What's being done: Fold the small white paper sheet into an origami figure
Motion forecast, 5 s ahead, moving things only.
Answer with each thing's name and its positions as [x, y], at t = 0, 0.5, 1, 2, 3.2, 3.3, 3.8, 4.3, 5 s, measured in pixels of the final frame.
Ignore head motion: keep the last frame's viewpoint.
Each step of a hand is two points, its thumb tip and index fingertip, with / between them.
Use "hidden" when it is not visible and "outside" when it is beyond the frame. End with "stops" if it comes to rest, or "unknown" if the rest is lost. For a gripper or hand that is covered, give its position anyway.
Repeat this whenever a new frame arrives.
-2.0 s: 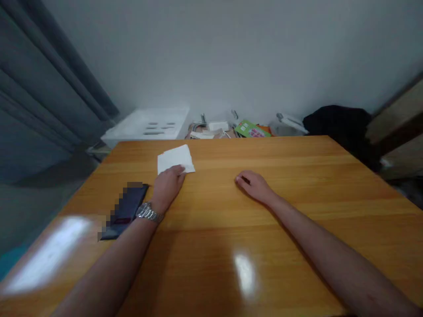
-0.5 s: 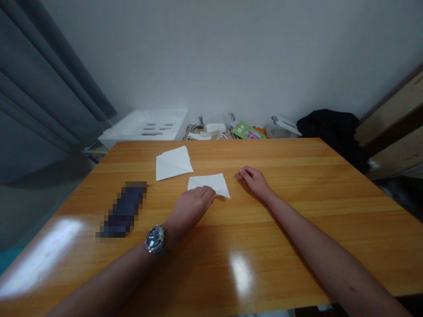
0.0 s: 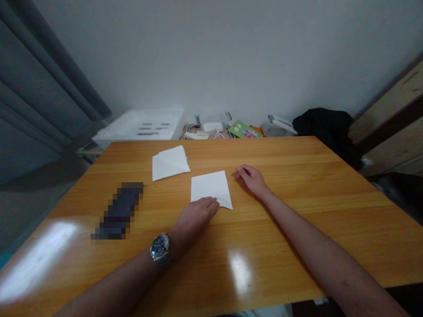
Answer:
left hand: [215, 210]/[219, 208] [222, 218]/[226, 204] [221, 214]/[225, 204] [211, 187]/[209, 180] [212, 193]/[209, 177] [212, 193]/[209, 177] [212, 194]/[210, 177] [213, 196]/[213, 178] [206, 192]/[204, 176]
right hand: [238, 168]/[236, 174] [232, 180]/[226, 173] [223, 194]/[217, 179] [223, 194]/[219, 179] [222, 195]/[218, 179] [223, 193]/[218, 179] [222, 190]/[218, 177] [218, 200]/[216, 180] [224, 194]/[224, 176]

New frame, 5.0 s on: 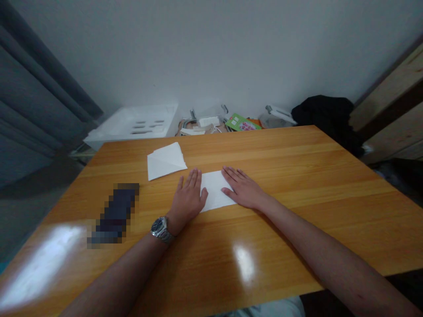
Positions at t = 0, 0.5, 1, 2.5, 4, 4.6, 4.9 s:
left hand: [204, 189]/[202, 172] [204, 188]/[201, 172] [217, 203]/[214, 179] [217, 212]/[217, 184] [209, 189]/[206, 176] [210, 190]/[207, 179] [211, 191]/[209, 182]

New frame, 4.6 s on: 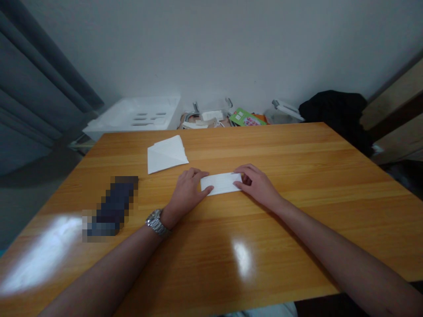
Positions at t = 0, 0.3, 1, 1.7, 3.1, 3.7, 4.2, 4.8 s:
small white paper sheet: [221, 183] [222, 185] [223, 185] [222, 185] [233, 195] stops
left hand: [212, 187]/[209, 175] [212, 187]/[211, 178] [211, 187]/[204, 178] [208, 180]/[206, 176] [216, 184]/[213, 183] stops
right hand: [236, 182]/[233, 174] [236, 185]/[232, 173] [237, 186]/[235, 178] [238, 186]/[234, 174] [235, 188]/[236, 192] stops

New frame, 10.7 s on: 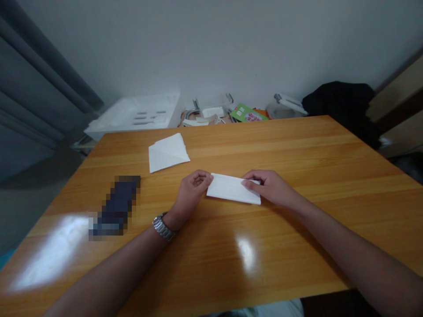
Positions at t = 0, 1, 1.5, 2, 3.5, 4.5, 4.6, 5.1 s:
small white paper sheet: [234, 188] [244, 209] [245, 201] [242, 195] [238, 211] [232, 208] [231, 210] [232, 225]
left hand: [214, 177]/[211, 180] [227, 189]/[224, 191] [220, 180]/[221, 183] [225, 184]/[223, 186] [223, 186]/[225, 181] [226, 185]/[225, 193] [227, 186]/[225, 193] [232, 197]/[229, 206]
right hand: [243, 182]/[243, 186] [237, 192]/[234, 196] [239, 183]/[240, 190] [242, 179]/[241, 184] [239, 182]/[241, 190] [239, 181]/[240, 189] [239, 182]/[241, 190] [235, 191]/[234, 195]

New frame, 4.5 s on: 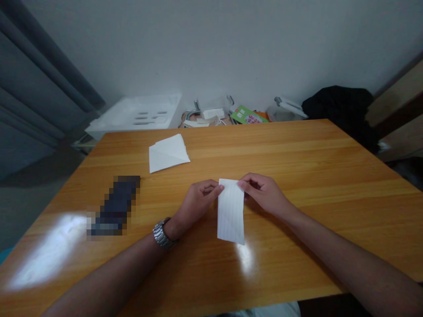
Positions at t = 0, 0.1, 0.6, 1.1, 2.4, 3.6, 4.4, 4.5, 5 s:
small white paper sheet: [231, 210] [230, 211] [231, 226] [229, 219] [235, 202] [227, 189] [225, 185] stops
left hand: [226, 187]/[225, 194] [227, 187]/[225, 194] [231, 198]/[228, 207] [230, 196]/[228, 203] [229, 193]/[223, 205] [212, 181]/[210, 182] [216, 191]/[222, 178] [216, 191]/[222, 179] [222, 193]/[223, 177]
right hand: [239, 183]/[240, 190] [239, 183]/[241, 192] [235, 193]/[233, 196] [237, 186]/[236, 192] [247, 174]/[245, 180] [244, 174]/[246, 182] [233, 187]/[227, 171] [230, 191]/[224, 173] [227, 192]/[225, 174]

